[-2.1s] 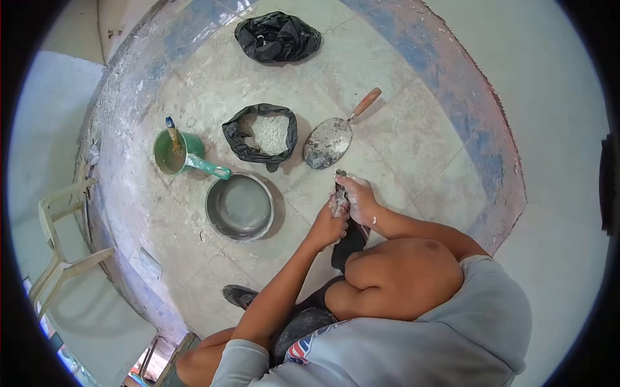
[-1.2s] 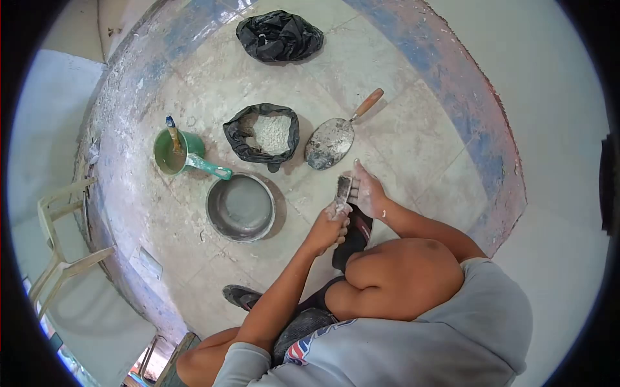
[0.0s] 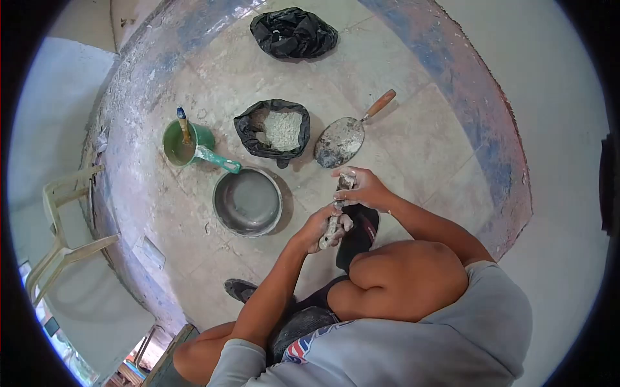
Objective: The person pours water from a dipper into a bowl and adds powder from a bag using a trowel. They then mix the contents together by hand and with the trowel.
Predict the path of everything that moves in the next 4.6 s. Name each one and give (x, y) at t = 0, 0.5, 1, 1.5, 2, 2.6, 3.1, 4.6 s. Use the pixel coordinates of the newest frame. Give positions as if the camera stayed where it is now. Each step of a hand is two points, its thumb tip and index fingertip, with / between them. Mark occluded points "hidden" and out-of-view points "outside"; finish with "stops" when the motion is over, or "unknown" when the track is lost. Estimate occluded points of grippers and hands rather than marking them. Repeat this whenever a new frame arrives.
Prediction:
small metal putty knife: (340, 198) (348, 195) (344, 191) (340, 188) (343, 188) (310, 132) (317, 134) (290, 146)
left hand: (338, 210)/(345, 215) (346, 207)/(354, 201) (346, 205)/(346, 206) (342, 201)/(344, 201) (345, 202)/(350, 202) (307, 189)/(300, 172) (298, 168)/(282, 161) (183, 303)/(172, 283)
right hand: (337, 193)/(332, 177) (357, 162)/(346, 162) (356, 169)/(350, 174) (348, 184)/(343, 179) (360, 163)/(347, 176) (317, 141)/(314, 128) (325, 143)/(321, 129) (299, 146)/(288, 139)

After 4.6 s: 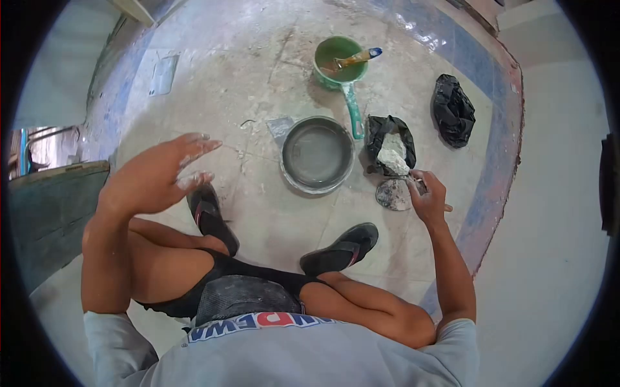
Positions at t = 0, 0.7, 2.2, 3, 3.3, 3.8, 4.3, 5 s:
small metal putty knife: (407, 175) (349, 163) (350, 172) (399, 170) (387, 169) (397, 165) (398, 171) (354, 174)
left hand: (203, 178)/(214, 144) (232, 168)/(237, 146) (288, 155)/(298, 132) (287, 159)/(288, 147) (287, 157)/(289, 141) (286, 156)/(288, 141) (289, 155)/(289, 140) (292, 157)/(291, 144)
right hand: (411, 182)/(413, 172) (358, 176)/(357, 164) (361, 182)/(359, 170) (406, 187)/(408, 179) (393, 179)/(394, 173) (399, 171)/(403, 166) (405, 182)/(406, 172) (365, 185)/(364, 175)

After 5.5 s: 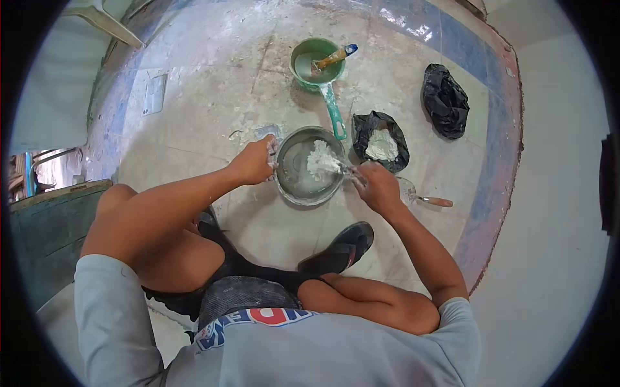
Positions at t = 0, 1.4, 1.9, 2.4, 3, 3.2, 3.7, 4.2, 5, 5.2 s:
small metal putty knife: (344, 169) (399, 162) (395, 157) (401, 160) (352, 177) (345, 180) (347, 182) (335, 179) (402, 166) (410, 165)
right hand: (354, 180)/(354, 171) (407, 176)/(409, 167) (402, 169)/(408, 163) (406, 172)/(411, 165) (367, 189)/(367, 179) (361, 191)/(359, 181) (363, 194)/(365, 184) (350, 188)/(351, 184) (414, 181)/(416, 172) (423, 180)/(425, 173)

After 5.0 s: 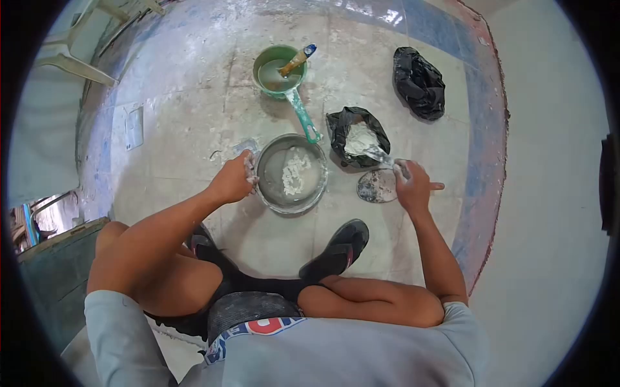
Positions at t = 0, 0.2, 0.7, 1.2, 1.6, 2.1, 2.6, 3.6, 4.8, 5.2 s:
small metal putty knife: (383, 158) (392, 155) (381, 152) (375, 161) (325, 170) (330, 178) (315, 187) (378, 141) (325, 169) (318, 168)
right hand: (398, 171)/(398, 161) (407, 168)/(409, 160) (387, 156)/(388, 151) (389, 170)/(389, 161) (348, 178)/(344, 167) (353, 185)/(348, 175) (332, 193)/(327, 184) (390, 153)/(390, 145) (343, 175)/(338, 167) (336, 175)/(333, 164)

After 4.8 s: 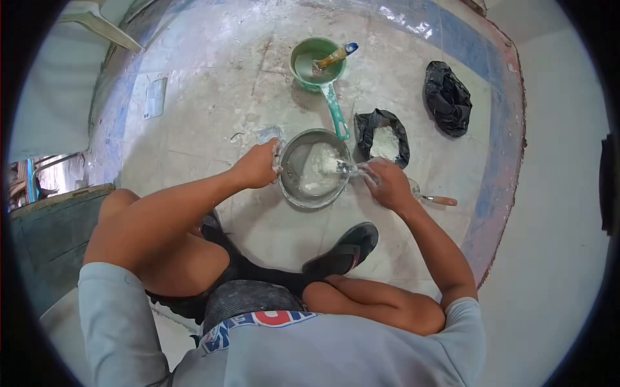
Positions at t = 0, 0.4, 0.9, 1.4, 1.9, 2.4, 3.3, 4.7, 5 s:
small metal putty knife: (349, 168) (342, 166) (331, 175) (409, 150) (396, 160) (396, 167) (351, 179) (398, 160) (361, 173)
right hand: (365, 177)/(362, 168) (359, 176)/(357, 165) (347, 187)/(346, 179) (422, 166)/(424, 158) (401, 167)/(402, 160) (407, 179)/(409, 170) (368, 194)/(366, 187) (411, 174)/(413, 166) (383, 186)/(382, 176)

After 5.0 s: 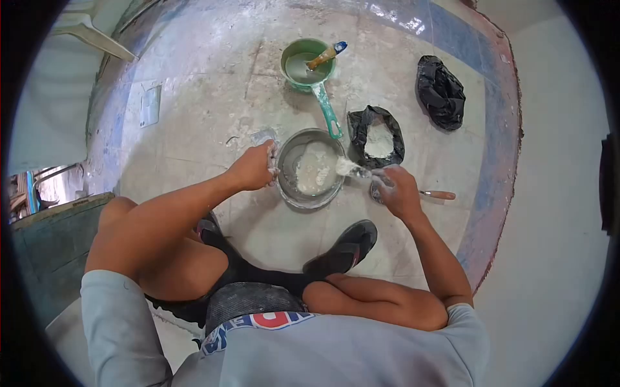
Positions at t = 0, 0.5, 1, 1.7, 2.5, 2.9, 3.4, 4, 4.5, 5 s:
small metal putty knife: (356, 171) (353, 175) (347, 156) (400, 140) (395, 158) (346, 176) (336, 184) (337, 182) (398, 148) (395, 156)
right hand: (379, 182)/(377, 173) (371, 183)/(372, 172) (365, 165)/(366, 162) (410, 154)/(411, 147) (409, 169)/(408, 160) (362, 184)/(361, 175) (352, 191)/(350, 182) (356, 192)/(353, 186) (409, 160)/(409, 152) (403, 168)/(405, 161)

